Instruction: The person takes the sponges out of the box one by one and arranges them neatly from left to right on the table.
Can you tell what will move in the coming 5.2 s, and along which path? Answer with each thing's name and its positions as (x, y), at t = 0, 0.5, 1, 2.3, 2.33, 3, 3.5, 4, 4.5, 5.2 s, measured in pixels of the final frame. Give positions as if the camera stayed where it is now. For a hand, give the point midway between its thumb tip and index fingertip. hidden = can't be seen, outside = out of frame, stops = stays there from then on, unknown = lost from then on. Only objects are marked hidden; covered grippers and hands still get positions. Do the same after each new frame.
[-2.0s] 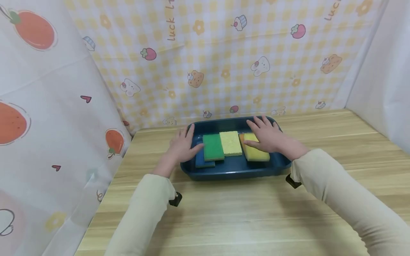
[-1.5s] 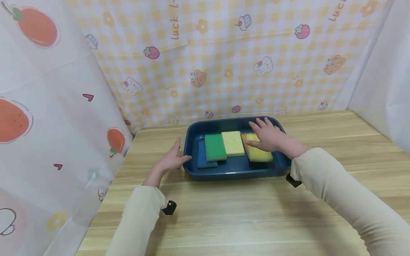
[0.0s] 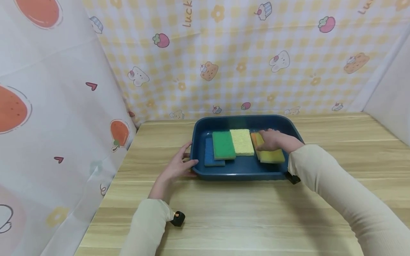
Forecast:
bright yellow sponge: (270, 151) (270, 151) (270, 151) (261, 145) (260, 145) (240, 158) (225, 182) (217, 211) (212, 220) (212, 220)
right hand: (256, 140) (257, 141) (256, 139) (250, 134) (250, 134) (229, 142) (212, 163) (202, 189) (198, 202) (199, 192)

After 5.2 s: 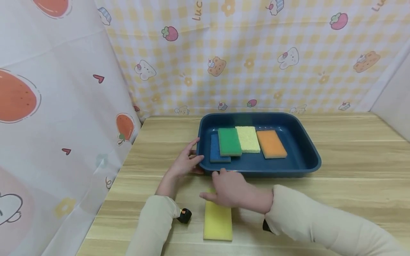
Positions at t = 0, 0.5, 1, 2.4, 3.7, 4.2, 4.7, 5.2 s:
green sponge: (230, 142) (230, 142) (230, 142) (232, 142) (243, 167) (253, 192) (255, 214) (252, 219)
right hand: (206, 188) (218, 136) (220, 130) (220, 132) (227, 148) (235, 169) (237, 189) (234, 198)

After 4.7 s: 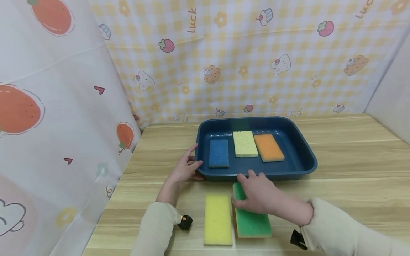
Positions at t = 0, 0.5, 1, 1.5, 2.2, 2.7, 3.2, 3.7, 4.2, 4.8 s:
orange sponge: (269, 147) (269, 147) (269, 147) (269, 147) (269, 147) (269, 147) (269, 147) (269, 147) (270, 146) (277, 143)
right hand: (234, 192) (232, 201) (234, 204) (234, 205) (242, 194) (248, 145) (255, 129) (257, 135) (256, 139) (258, 139)

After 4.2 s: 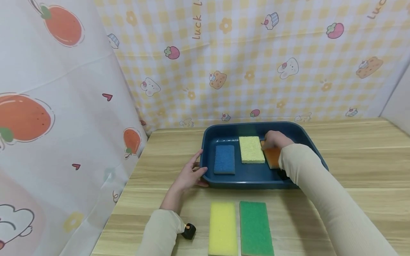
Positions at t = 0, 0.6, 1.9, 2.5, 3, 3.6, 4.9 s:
orange sponge: (273, 155) (274, 153) (281, 163) (288, 185) (295, 211) (297, 233) (291, 233)
right hand: (263, 144) (265, 144) (265, 147) (268, 164) (272, 181) (274, 204) (276, 203)

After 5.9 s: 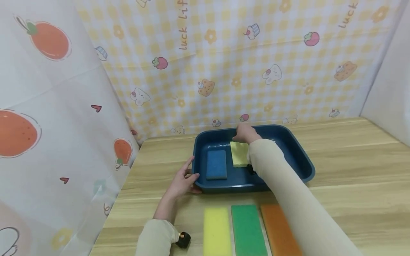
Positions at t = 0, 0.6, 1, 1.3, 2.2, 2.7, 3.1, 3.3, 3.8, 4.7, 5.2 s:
pale yellow textured sponge: (240, 154) (237, 155) (237, 155) (237, 155) (245, 154) (257, 159) (269, 174) (279, 185) (308, 218) (319, 237) (319, 237)
right hand: (235, 138) (230, 148) (231, 148) (230, 148) (235, 145) (240, 145) (250, 155) (258, 165) (283, 193) (294, 215) (294, 217)

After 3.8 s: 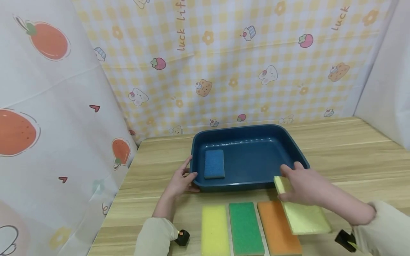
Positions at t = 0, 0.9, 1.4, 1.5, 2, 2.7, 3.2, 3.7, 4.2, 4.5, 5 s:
pale yellow textured sponge: (302, 209) (313, 228) (313, 228) (312, 228) (306, 215) stops
blue sponge: (215, 164) (215, 164) (215, 164) (215, 164) (215, 164) (215, 164) (215, 164) (212, 167) (214, 165) (216, 160) (225, 155)
right hand: (279, 190) (291, 211) (290, 213) (290, 213) (279, 187) (214, 138) (206, 149) (203, 159) (205, 157) (204, 151) (212, 148)

